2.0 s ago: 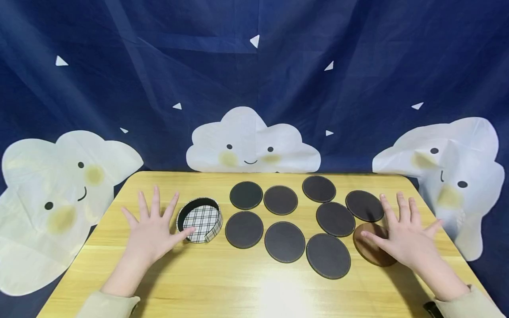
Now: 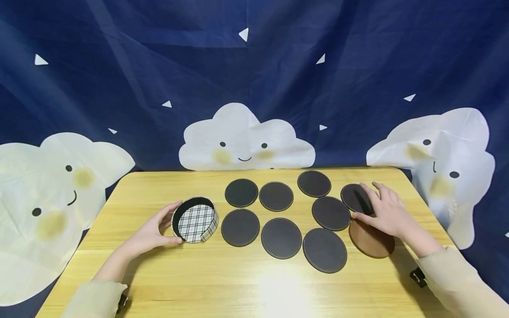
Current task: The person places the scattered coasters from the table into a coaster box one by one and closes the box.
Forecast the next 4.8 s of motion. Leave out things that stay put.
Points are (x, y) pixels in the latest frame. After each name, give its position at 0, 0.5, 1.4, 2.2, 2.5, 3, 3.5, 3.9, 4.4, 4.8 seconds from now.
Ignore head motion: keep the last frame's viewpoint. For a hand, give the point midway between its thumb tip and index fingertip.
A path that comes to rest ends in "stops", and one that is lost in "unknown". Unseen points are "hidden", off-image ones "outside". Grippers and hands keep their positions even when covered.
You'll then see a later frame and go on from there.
dark brown round coaster: (358, 199) (358, 199) (357, 196) (355, 192) (349, 190) (334, 186) (312, 184) (290, 183) (261, 188) (242, 192)
right hand: (357, 200) (352, 197) (345, 196) (345, 193) (340, 191) (325, 187) (304, 184) (281, 186) (252, 191) (233, 197)

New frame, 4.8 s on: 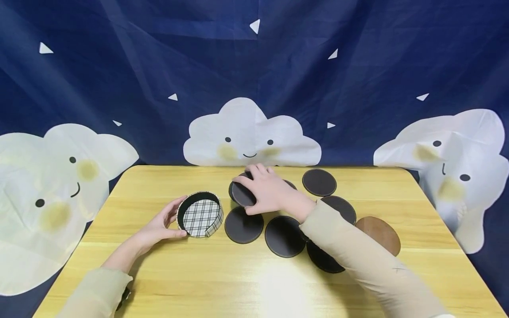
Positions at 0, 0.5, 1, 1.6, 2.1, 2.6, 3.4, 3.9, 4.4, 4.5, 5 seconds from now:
dark brown round coaster: (247, 189) (220, 197) (200, 204) (194, 211) (194, 212) (196, 214) (201, 216) stops
right hand: (238, 194) (210, 203) (191, 212) (185, 218) (184, 220) (187, 221) (191, 213) (206, 198) (220, 187) (222, 186) (228, 189)

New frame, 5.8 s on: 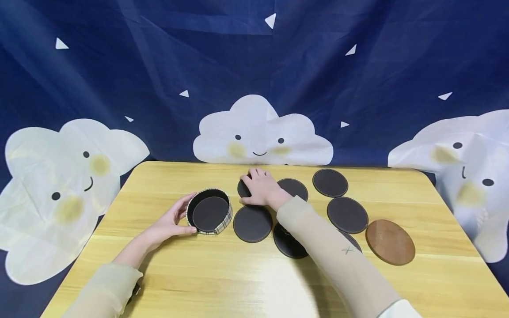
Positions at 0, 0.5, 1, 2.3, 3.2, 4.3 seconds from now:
dark green round coaster: (250, 187) (251, 186) (249, 183) (217, 196) (204, 210) (206, 213)
right hand: (238, 190) (237, 189) (237, 186) (203, 201) (192, 216) (195, 217)

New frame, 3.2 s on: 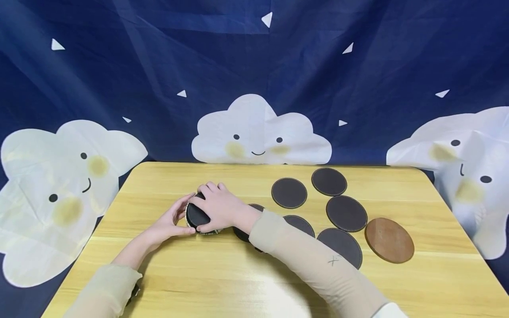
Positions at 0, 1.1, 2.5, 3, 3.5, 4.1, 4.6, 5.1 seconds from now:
dark brown round coaster: (249, 223) (249, 223) (249, 223) (249, 223) (249, 223) (250, 221) (248, 214) (243, 205)
right hand: (191, 217) (194, 217) (233, 216) (237, 223) (236, 228) (238, 227) (237, 218) (231, 211)

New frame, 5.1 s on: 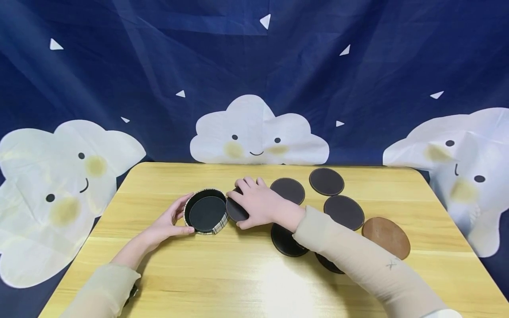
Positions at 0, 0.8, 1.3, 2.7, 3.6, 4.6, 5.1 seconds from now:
dark brown round coaster: (242, 205) (217, 197) (208, 201) (202, 211) (204, 211) stops
right hand: (230, 211) (206, 203) (197, 208) (192, 218) (192, 215) (216, 193) (236, 187)

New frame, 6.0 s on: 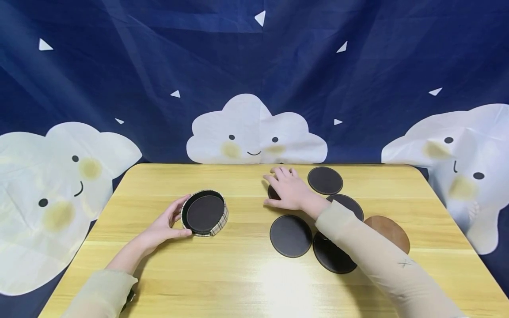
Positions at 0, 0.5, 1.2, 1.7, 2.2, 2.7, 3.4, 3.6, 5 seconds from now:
dark brown round coaster: (278, 192) (281, 192) (282, 192) (277, 190) (270, 187) (258, 188) (237, 190) (228, 192) (200, 207)
right hand: (262, 190) (270, 192) (270, 195) (265, 194) (258, 191) (246, 190) (226, 193) (217, 196) (189, 212)

